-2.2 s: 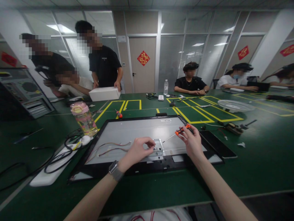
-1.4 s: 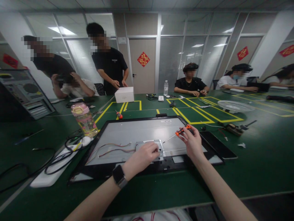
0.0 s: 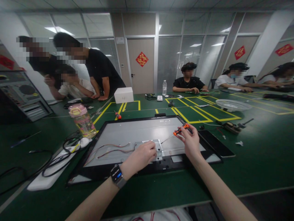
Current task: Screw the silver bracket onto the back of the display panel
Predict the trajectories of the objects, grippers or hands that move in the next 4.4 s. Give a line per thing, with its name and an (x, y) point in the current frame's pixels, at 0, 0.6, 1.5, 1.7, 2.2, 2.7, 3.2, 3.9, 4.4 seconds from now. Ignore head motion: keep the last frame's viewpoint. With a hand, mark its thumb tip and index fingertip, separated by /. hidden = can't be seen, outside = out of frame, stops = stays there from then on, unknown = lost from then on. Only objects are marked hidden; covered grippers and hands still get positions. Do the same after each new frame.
orange and black screwdriver: (177, 132) (169, 136) (160, 138) (155, 138) (161, 137) stops
left hand: (156, 155)/(154, 158) (148, 145)/(150, 148) (137, 139)/(139, 138) (137, 144)/(139, 137) (138, 160)/(140, 141) stops
right hand: (181, 126)/(187, 125) (170, 132)/(174, 125) (161, 136)/(161, 127) (152, 137)/(150, 129) (165, 126)/(163, 124) (168, 128)/(167, 126) (169, 127)/(165, 125) (166, 129)/(160, 125) (166, 127)/(162, 125)

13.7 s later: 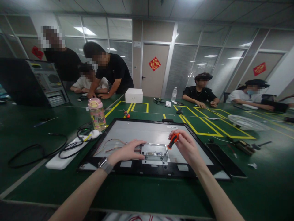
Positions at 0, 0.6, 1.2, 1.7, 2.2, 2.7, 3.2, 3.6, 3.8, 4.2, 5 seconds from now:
orange and black screwdriver: (171, 144) (171, 144) (172, 143) (172, 144) (170, 143) (170, 143) (170, 143) (163, 143) (164, 141) (168, 139) (167, 142)
right hand: (179, 136)/(175, 135) (177, 137)/(174, 135) (177, 136)/(174, 132) (179, 136)/(177, 134) (176, 135)/(174, 129) (175, 136)/(174, 130) (179, 134)/(173, 129) (164, 134)/(158, 132) (165, 130)/(161, 128) (173, 129)/(166, 126) (171, 133)/(166, 127)

